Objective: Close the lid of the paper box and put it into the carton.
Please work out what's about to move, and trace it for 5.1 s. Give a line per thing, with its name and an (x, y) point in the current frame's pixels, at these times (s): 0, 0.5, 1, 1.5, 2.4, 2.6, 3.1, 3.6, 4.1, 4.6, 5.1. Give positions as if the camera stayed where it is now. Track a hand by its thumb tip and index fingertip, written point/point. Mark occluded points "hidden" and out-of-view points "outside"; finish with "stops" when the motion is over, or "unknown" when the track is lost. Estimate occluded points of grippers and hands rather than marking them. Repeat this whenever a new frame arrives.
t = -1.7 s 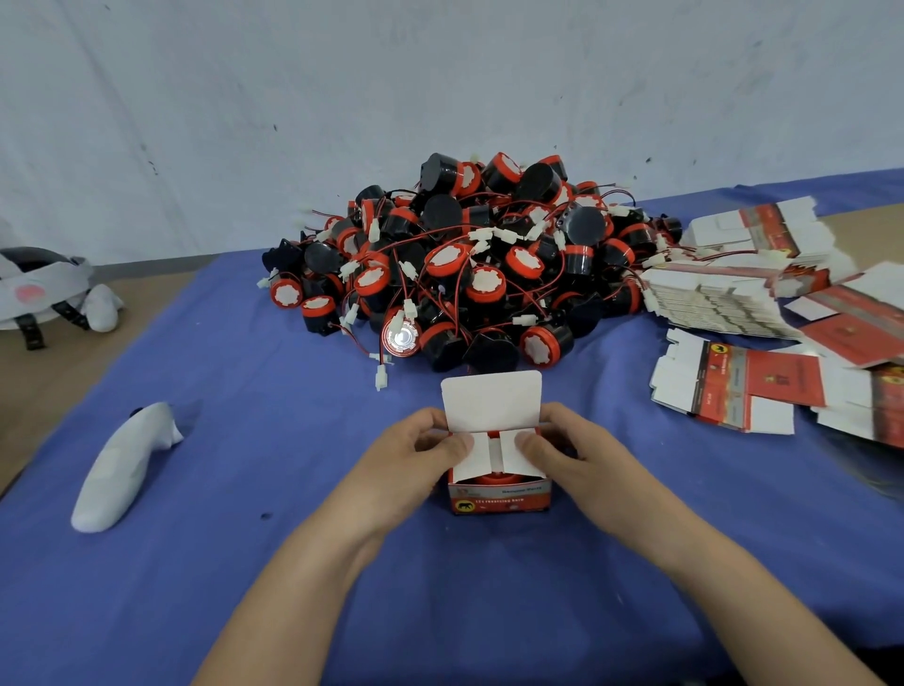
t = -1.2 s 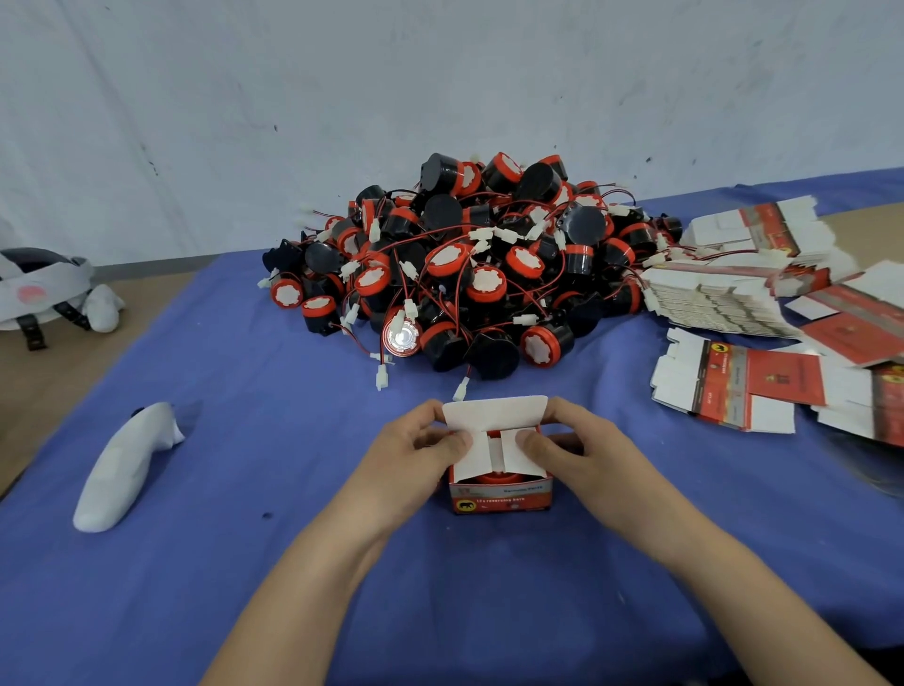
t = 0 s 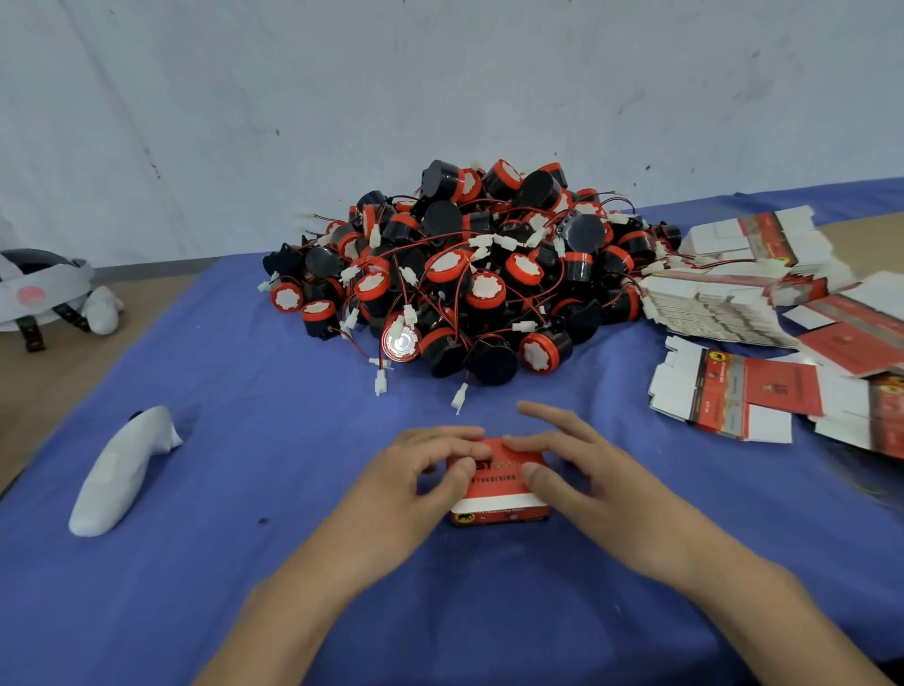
red paper box with headlamp inside: (499, 484) (499, 482) (503, 475) (504, 459) (510, 462) (508, 462) (523, 463) stops
left hand: (472, 461)/(496, 453) (479, 428)/(487, 443) (479, 424)/(487, 438) (478, 403)/(493, 405) (477, 404)/(513, 416) (475, 400)/(516, 414) (535, 495)/(537, 448) (528, 482)/(529, 441) (521, 489)/(524, 428) (509, 465)/(529, 427) (503, 479)/(518, 464)
right hand: (529, 467)/(496, 444) (515, 447)/(504, 446) (520, 436)/(508, 441) (523, 408)/(504, 413) (543, 399)/(505, 426) (545, 402)/(508, 429) (558, 398)/(530, 426) (536, 461)/(507, 433) (543, 467)/(512, 430) (544, 455)/(521, 428) (540, 471)/(522, 452)

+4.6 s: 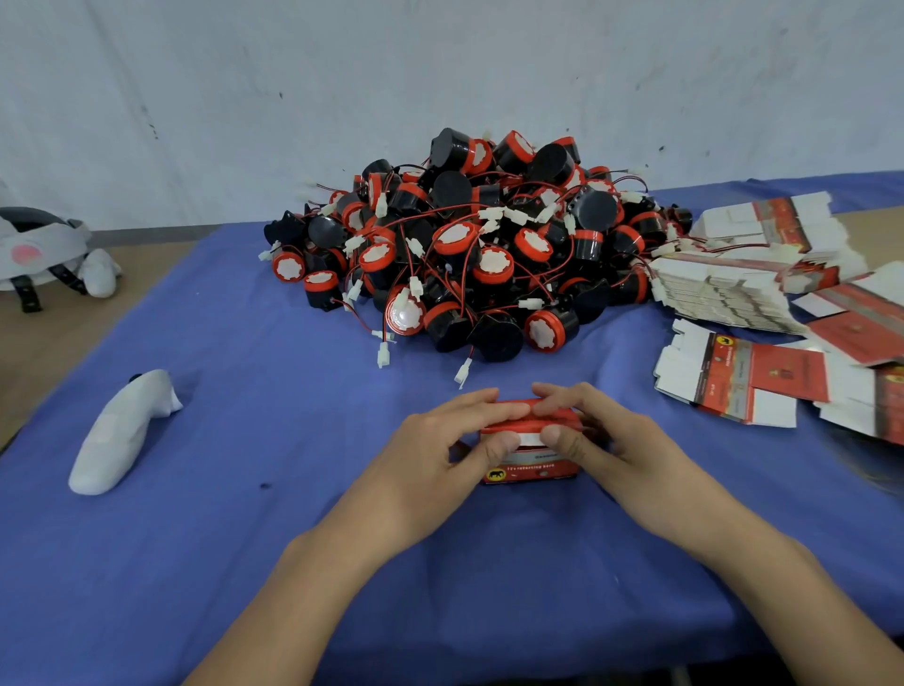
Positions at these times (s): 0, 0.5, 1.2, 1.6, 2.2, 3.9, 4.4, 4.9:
red paper box with headlamp inside: (530, 443) (528, 442) (526, 441) (521, 429) (496, 392) hidden hidden hidden
left hand: (515, 437)/(537, 400) (509, 450)/(524, 436) (503, 462)/(515, 447) (508, 402)/(508, 399) (469, 343)/(487, 356) outside (479, 349)/(497, 333) (462, 377)/(479, 368)
right hand: (550, 429)/(528, 402) (545, 445)/(527, 426) (545, 470)/(525, 438) (550, 409)/(523, 398) (526, 349)/(500, 376) unknown

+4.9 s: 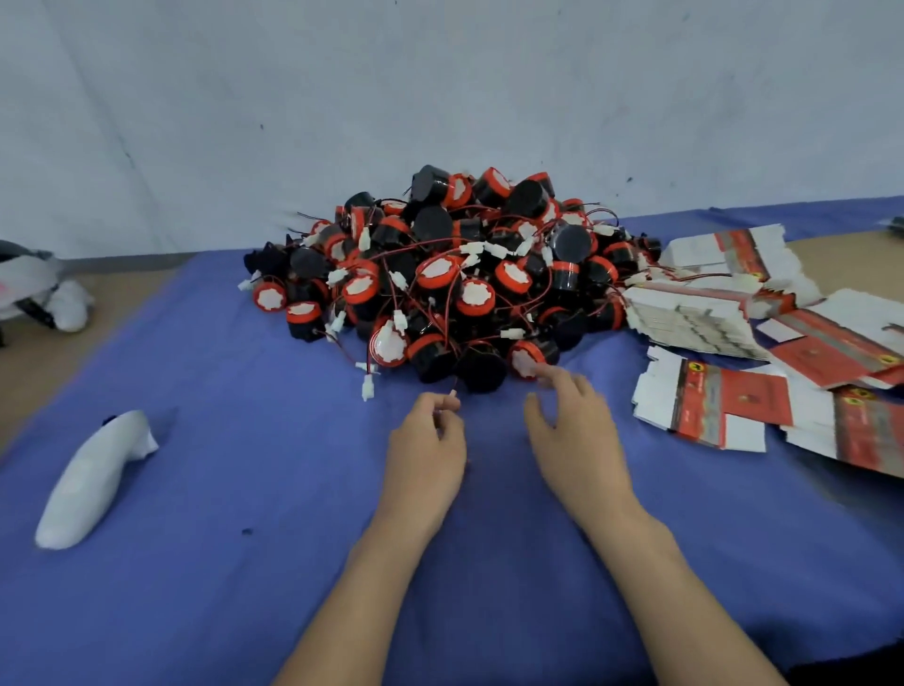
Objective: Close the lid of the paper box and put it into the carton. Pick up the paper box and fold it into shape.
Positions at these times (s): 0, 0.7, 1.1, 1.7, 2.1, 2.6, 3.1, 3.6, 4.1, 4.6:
red and white foldable paper box: hidden (660, 369) (548, 398) (550, 402) (522, 410) (474, 386) (472, 394) (522, 434) (495, 433) (507, 432)
left hand: (447, 411)/(463, 401) (462, 403)/(480, 397) (515, 383)/(505, 349) (548, 427)/(521, 363) (553, 458)/(511, 355) (516, 391)/(458, 329) (490, 376)/(460, 332) (499, 386)/(531, 380) (450, 373)/(511, 367) (468, 394)/(510, 376)
right hand: (529, 394)/(528, 361) (675, 374)/(647, 372) (623, 359)/(590, 391) (575, 372)/(610, 330) (520, 403)/(534, 345) (532, 388)/(518, 333) (553, 382)/(545, 326) (571, 367)/(491, 379) (501, 404)/(500, 347) (520, 409)/(505, 372)

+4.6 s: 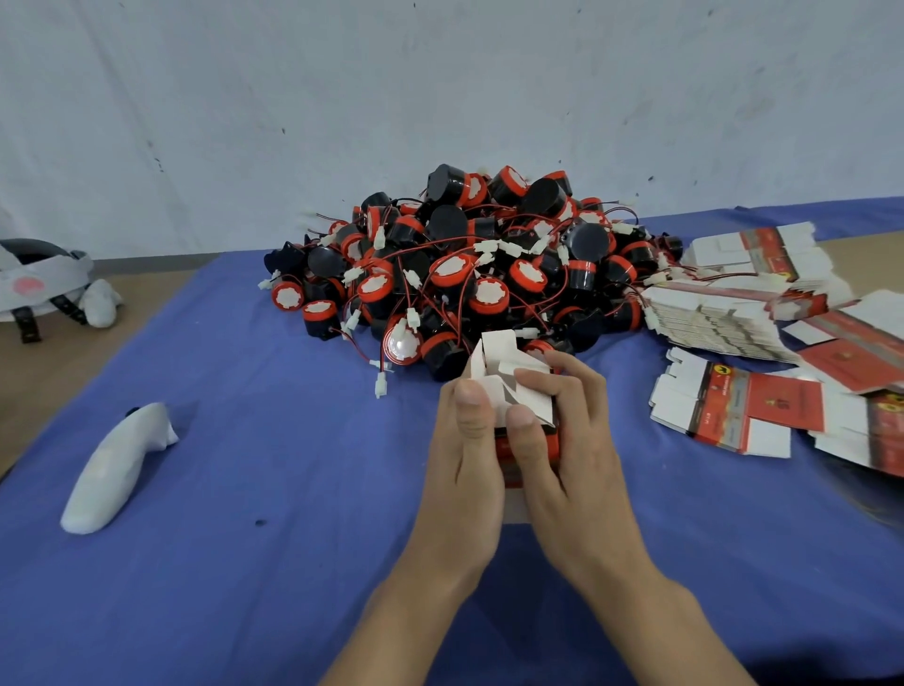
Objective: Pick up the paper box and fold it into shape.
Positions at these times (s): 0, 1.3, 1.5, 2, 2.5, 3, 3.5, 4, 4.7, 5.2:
red and white foldable paper box: (517, 429) (525, 444) (530, 442) (522, 449) (520, 452) (524, 453) (534, 445) (516, 449) (520, 434) (501, 421)
left hand: (477, 388)/(522, 373) (505, 393)/(510, 344) (505, 386)/(507, 332) (500, 402)/(498, 383) (492, 407)/(492, 354) (507, 400)/(493, 343) (506, 380)/(544, 375) (534, 421)/(524, 382) (491, 386)/(541, 390) (479, 378)/(513, 380)
right hand: (530, 405)/(517, 369) (536, 409)/(527, 341) (550, 404)/(527, 339) (529, 416)/(494, 387) (520, 426)/(506, 414) (527, 424)/(499, 394) (547, 431)/(514, 385) (516, 424)/(511, 352) (538, 410)/(530, 343) (533, 415)/(508, 349)

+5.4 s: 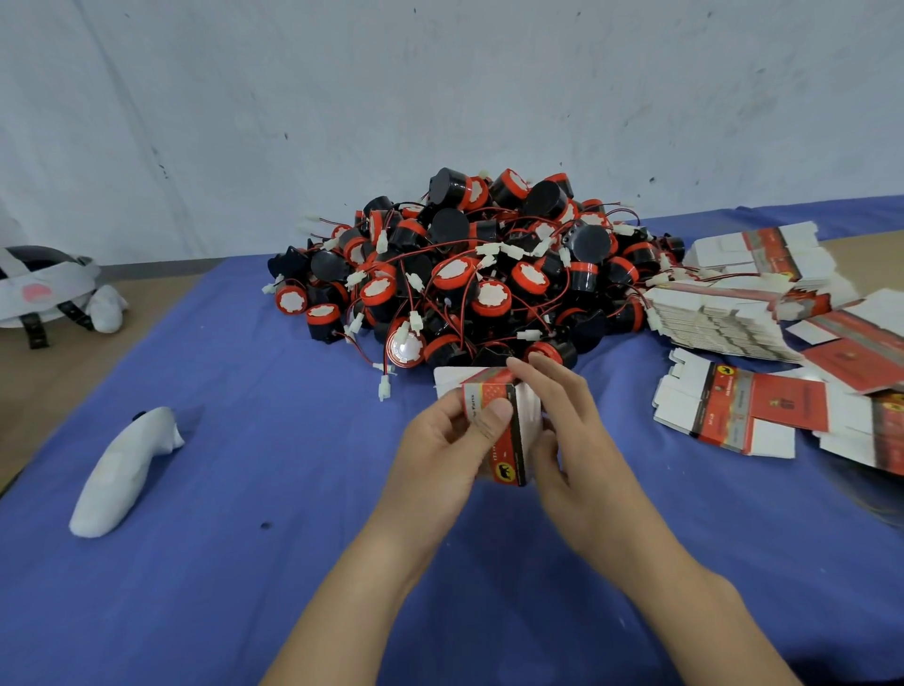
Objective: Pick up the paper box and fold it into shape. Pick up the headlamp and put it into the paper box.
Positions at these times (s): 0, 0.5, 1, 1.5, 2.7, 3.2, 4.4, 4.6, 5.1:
red and white foldable paper box: (497, 424) (485, 429) (505, 428) (562, 429) stops
black and red headlamp: hidden hidden hidden (496, 368) (497, 364) (444, 352) (449, 425) (479, 413) (541, 384)
black and red headlamp: (449, 357) (449, 357) (449, 357) (449, 357) hidden hidden (395, 432) (419, 425) (439, 414)
left hand: (505, 398)/(519, 375) (502, 483)/(537, 461) (546, 458)/(564, 428) (452, 408)/(451, 378) (473, 359)/(479, 362) (413, 358)/(438, 345) (303, 397)/(310, 401) (318, 372)/(328, 376) (363, 379)/(376, 377)
right hand: (534, 434)/(503, 364) (533, 437)/(509, 393) (542, 398)/(542, 357) (590, 427)/(590, 365) (587, 421)/(593, 368) (604, 378)/(636, 321) (462, 450)/(443, 393) (480, 412)/(472, 381) (548, 384)/(513, 354)

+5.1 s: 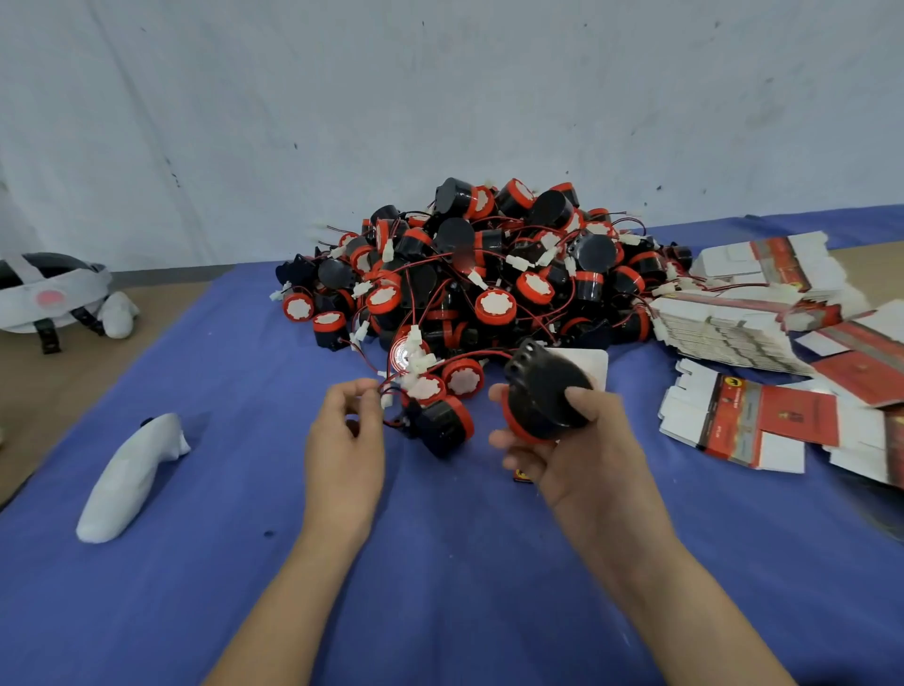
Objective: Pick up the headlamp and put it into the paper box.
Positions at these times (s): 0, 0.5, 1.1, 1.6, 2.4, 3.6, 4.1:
red and white foldable paper box: (562, 436) (562, 436) (562, 436) (562, 436) (562, 436) (562, 436) (553, 417)
black and red headlamp: (544, 396) (557, 393) (545, 418) (506, 473) (547, 419) (465, 385) (495, 403)
black and red headlamp: (442, 424) (425, 406) stops
left hand: (367, 388)/(380, 386) (421, 390)/(417, 349) (490, 421)/(482, 426) (465, 421)/(474, 420) (491, 422)/(517, 370) (446, 398)/(457, 367) (474, 412)/(478, 370)
right hand: (552, 396)/(517, 365) (543, 415)/(553, 356) (519, 466)/(521, 402) (475, 528)/(495, 391) (515, 431)/(555, 382) (640, 385)/(658, 331) (546, 456)/(565, 385)

